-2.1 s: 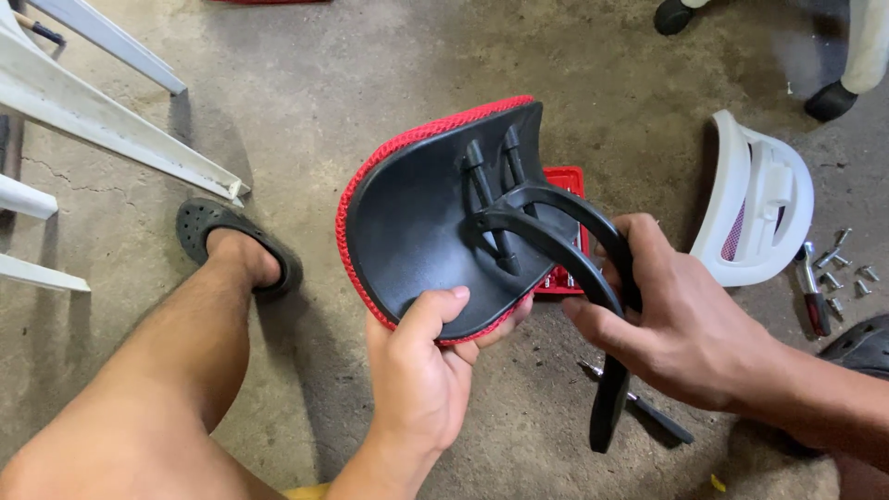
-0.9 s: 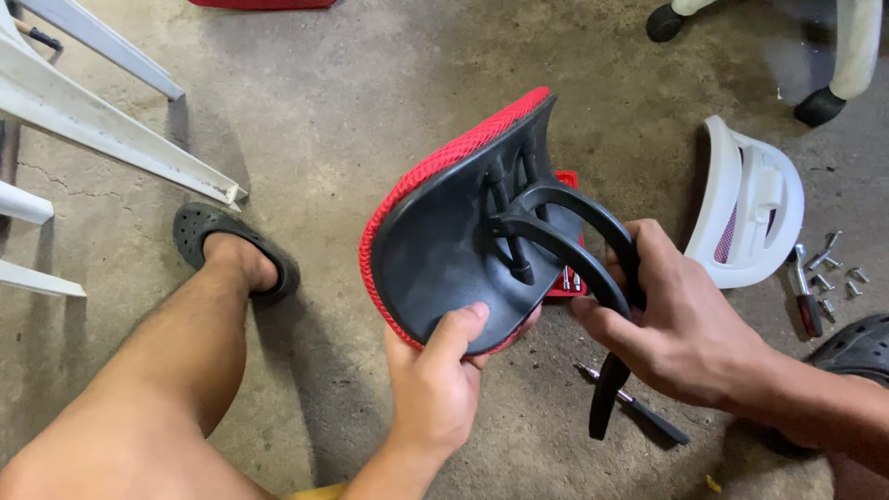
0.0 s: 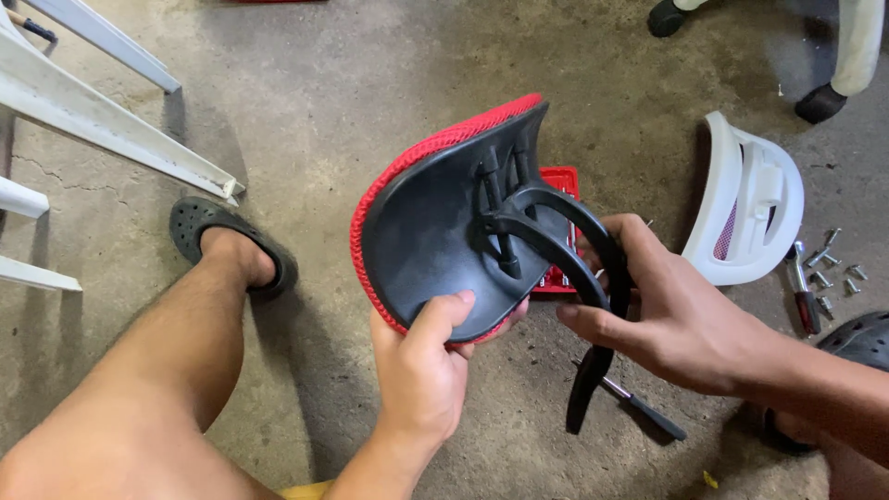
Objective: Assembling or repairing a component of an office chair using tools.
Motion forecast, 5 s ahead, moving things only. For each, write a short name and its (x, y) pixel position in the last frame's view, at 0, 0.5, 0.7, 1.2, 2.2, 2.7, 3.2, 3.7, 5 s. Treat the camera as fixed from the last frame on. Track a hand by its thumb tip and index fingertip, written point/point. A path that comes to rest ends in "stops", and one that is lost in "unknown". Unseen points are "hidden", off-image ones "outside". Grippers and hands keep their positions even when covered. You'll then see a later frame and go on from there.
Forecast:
red and black chair headrest with bracket: (465, 229) (505, 250) (521, 241) (548, 241) (445, 253) (465, 251) (356, 265) (361, 265) (384, 273)
left hand: (463, 295)/(471, 258) (448, 336)/(443, 263) (438, 302)/(421, 241) (542, 306)/(544, 321) (427, 255)/(451, 262) (313, 296)/(320, 269) (243, 331)/(232, 313) (251, 364)/(249, 328) (344, 400)/(346, 362)
right hand: (569, 320)/(586, 253) (601, 234)/(595, 285) (601, 257)/(603, 299) (598, 245)/(580, 276) (533, 330)/(519, 321) (522, 354)/(513, 347) (411, 341)/(409, 332) (404, 334)/(402, 331) (419, 328)/(432, 291)

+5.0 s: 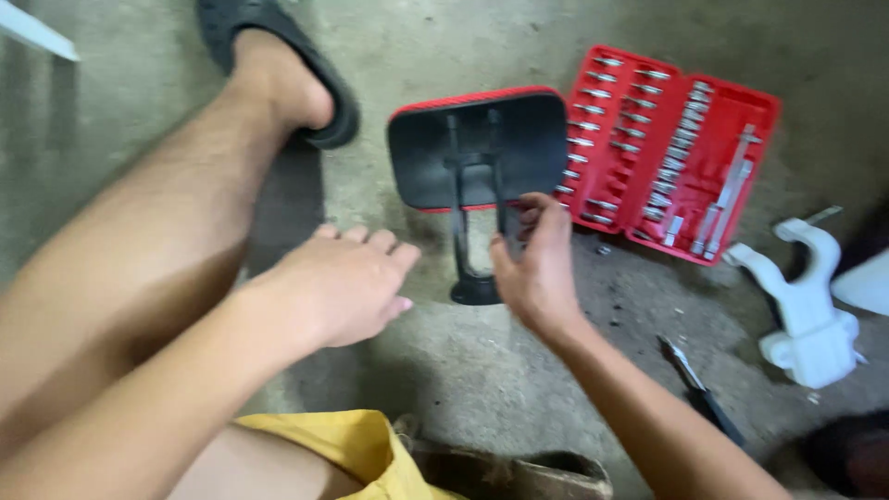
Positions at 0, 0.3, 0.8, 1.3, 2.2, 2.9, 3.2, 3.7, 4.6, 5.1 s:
left hand: (401, 309)/(406, 259) (414, 312)/(450, 216) (441, 312)/(492, 216) (433, 307)/(458, 245) (343, 299)/(343, 241) (405, 409)/(410, 310) (386, 386)/(396, 285) (377, 397)/(371, 309) (371, 382)/(373, 314) (423, 374)/(424, 301)
right hand: (498, 239)/(531, 199) (490, 284)/(492, 247) (516, 318)/(479, 278) (514, 349)/(482, 324) (461, 425)/(407, 389) (478, 391)/(432, 361) (516, 445)/(454, 443) (494, 406)/(483, 399) outside/(420, 466) (624, 419)/(600, 395)

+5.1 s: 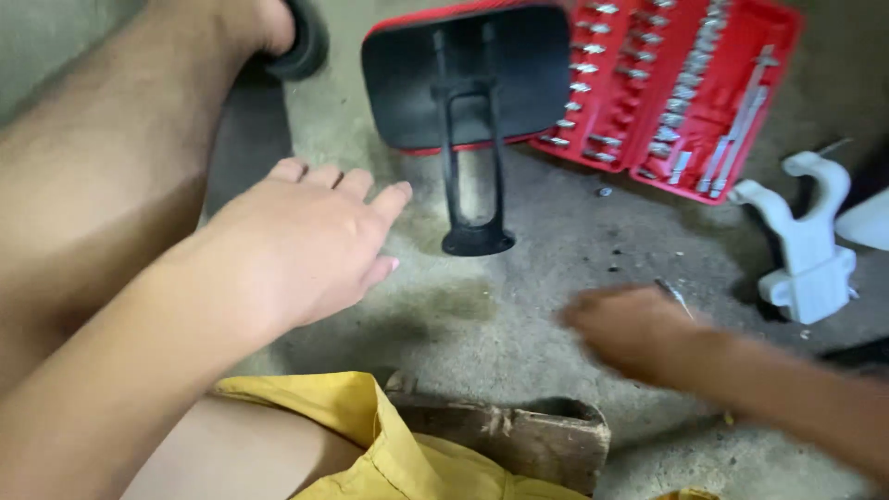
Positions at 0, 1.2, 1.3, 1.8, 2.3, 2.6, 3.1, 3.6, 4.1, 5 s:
black-handled socket screwdriver: (675, 297) (705, 344) (706, 346) (752, 358) (826, 339) (829, 337) (815, 319) (837, 322) (860, 336) (797, 348)
small black screw: (613, 268) (605, 269) (605, 270) hidden hidden hidden (655, 250) (667, 260) (672, 263) (667, 276)
left hand: (383, 264)/(391, 194) (597, 278)/(596, 256) (596, 278)/(594, 259) (614, 264)/(614, 256) (639, 258)/(641, 245) (609, 236)/(616, 230) (635, 256)/(642, 239) (653, 262)/(653, 251) (658, 266)/(660, 254) (655, 274)/(659, 270)
right hand: (595, 346)/(575, 324) (702, 396)/(672, 348) (696, 394)/(675, 349) (717, 373)/(712, 351) (782, 359)/(761, 308) (788, 346)/(761, 305) (791, 341)/(760, 303) (785, 338)/(758, 288) (773, 347)/(764, 302) (739, 345)/(722, 332)

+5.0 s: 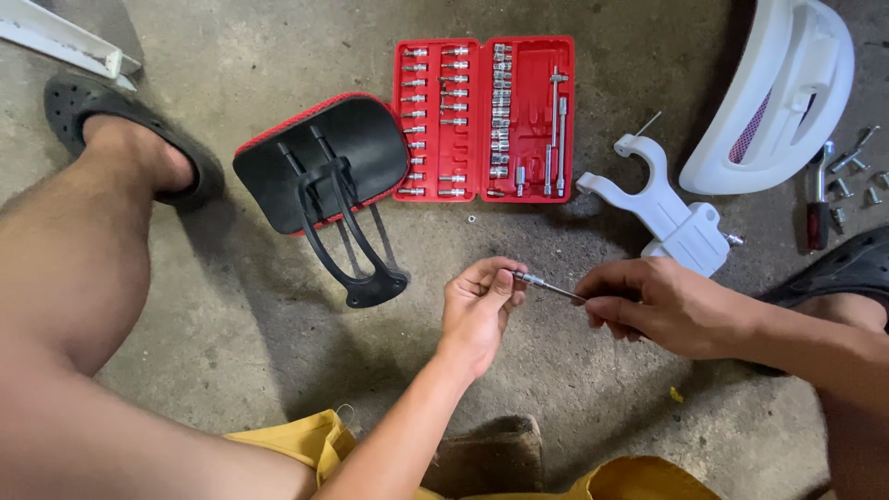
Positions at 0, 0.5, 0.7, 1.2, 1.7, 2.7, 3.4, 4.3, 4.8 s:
black-handled socket screwdriver: (576, 297) (576, 289) (582, 277) (606, 275) hidden hidden hidden hidden hidden
small black screw: (510, 272) (512, 267) (502, 288) (484, 325) (489, 306) (502, 257) (513, 253) hidden hidden
left hand: (510, 273)/(514, 267) (519, 281)/(522, 261) (505, 277)/(509, 261) (478, 332)/(477, 326) (497, 324)/(492, 319) (497, 257)/(502, 252) (506, 258)/(511, 250) (447, 244)/(468, 245) (457, 259)/(465, 260)
right hand: (583, 307)/(578, 300) (588, 297)/(572, 298) (590, 291)/(579, 286) (617, 291)/(621, 276) (551, 306)/(551, 282) (514, 257)/(543, 245) (521, 265)/(532, 248) (465, 253)/(455, 234) (471, 263)/(462, 246)

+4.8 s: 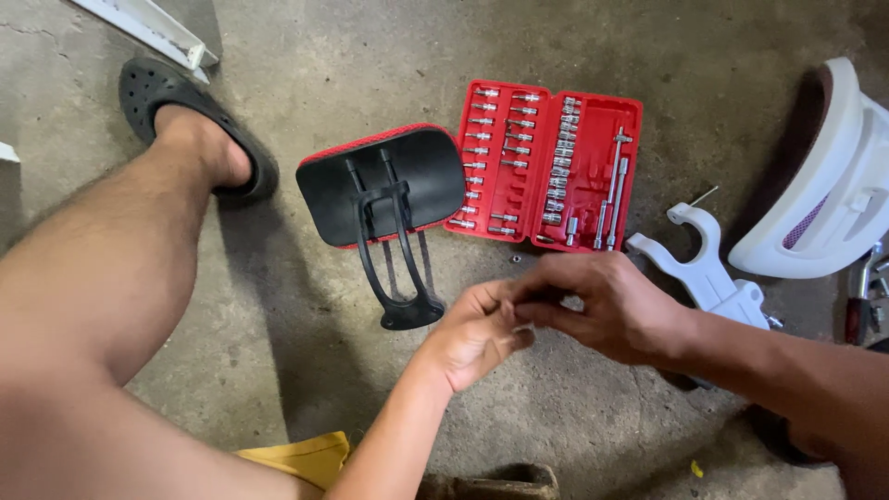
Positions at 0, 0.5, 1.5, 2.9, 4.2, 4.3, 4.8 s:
red and black chair headrest with bracket: (382, 194) (387, 177) (507, 153) (636, 216) (628, 217) (635, 220) (629, 216)
left hand: (508, 304)/(513, 305) (420, 205)/(394, 208) (484, 202)/(490, 221) (651, 301)/(640, 305) (649, 302)/(633, 304) (646, 299)/(633, 296) (635, 300)/(628, 297)
right hand: (526, 311)/(517, 293) (647, 264)/(639, 259) (692, 278)/(688, 250) (673, 257)/(675, 230) (678, 254)/(674, 229) (681, 251)/(685, 230) (679, 263)/(681, 237)

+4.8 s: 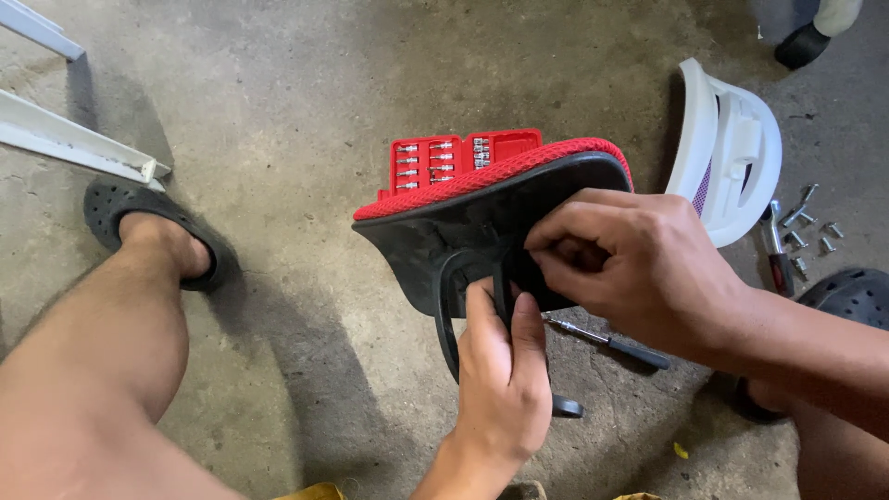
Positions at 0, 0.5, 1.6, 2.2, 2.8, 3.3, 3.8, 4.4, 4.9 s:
red and black chair headrest with bracket: (486, 231) (496, 232) (502, 232) (495, 232) (450, 250) (430, 224) (440, 220) (433, 218) (442, 221)
black-handled socket screwdriver: (611, 343) (611, 343) (611, 343) (611, 343) (584, 322) (577, 276) (545, 261) (548, 263) (566, 257)
left hand: (523, 300)/(524, 299) (525, 299)/(525, 295) (523, 300)/(523, 289) (492, 286)/(494, 283) (454, 288)/(446, 278) (423, 269)/(421, 259) (432, 274)/(430, 259) (434, 276)/(430, 258) (442, 279)/(441, 263)
right hand: (541, 261)/(538, 240) (548, 263)/(565, 226) (570, 272)/(599, 264) (611, 323)/(614, 316) (600, 327)/(606, 323) (607, 307)/(614, 278) (574, 283)/(576, 236) (584, 290)/(579, 240) (610, 260)/(609, 255)

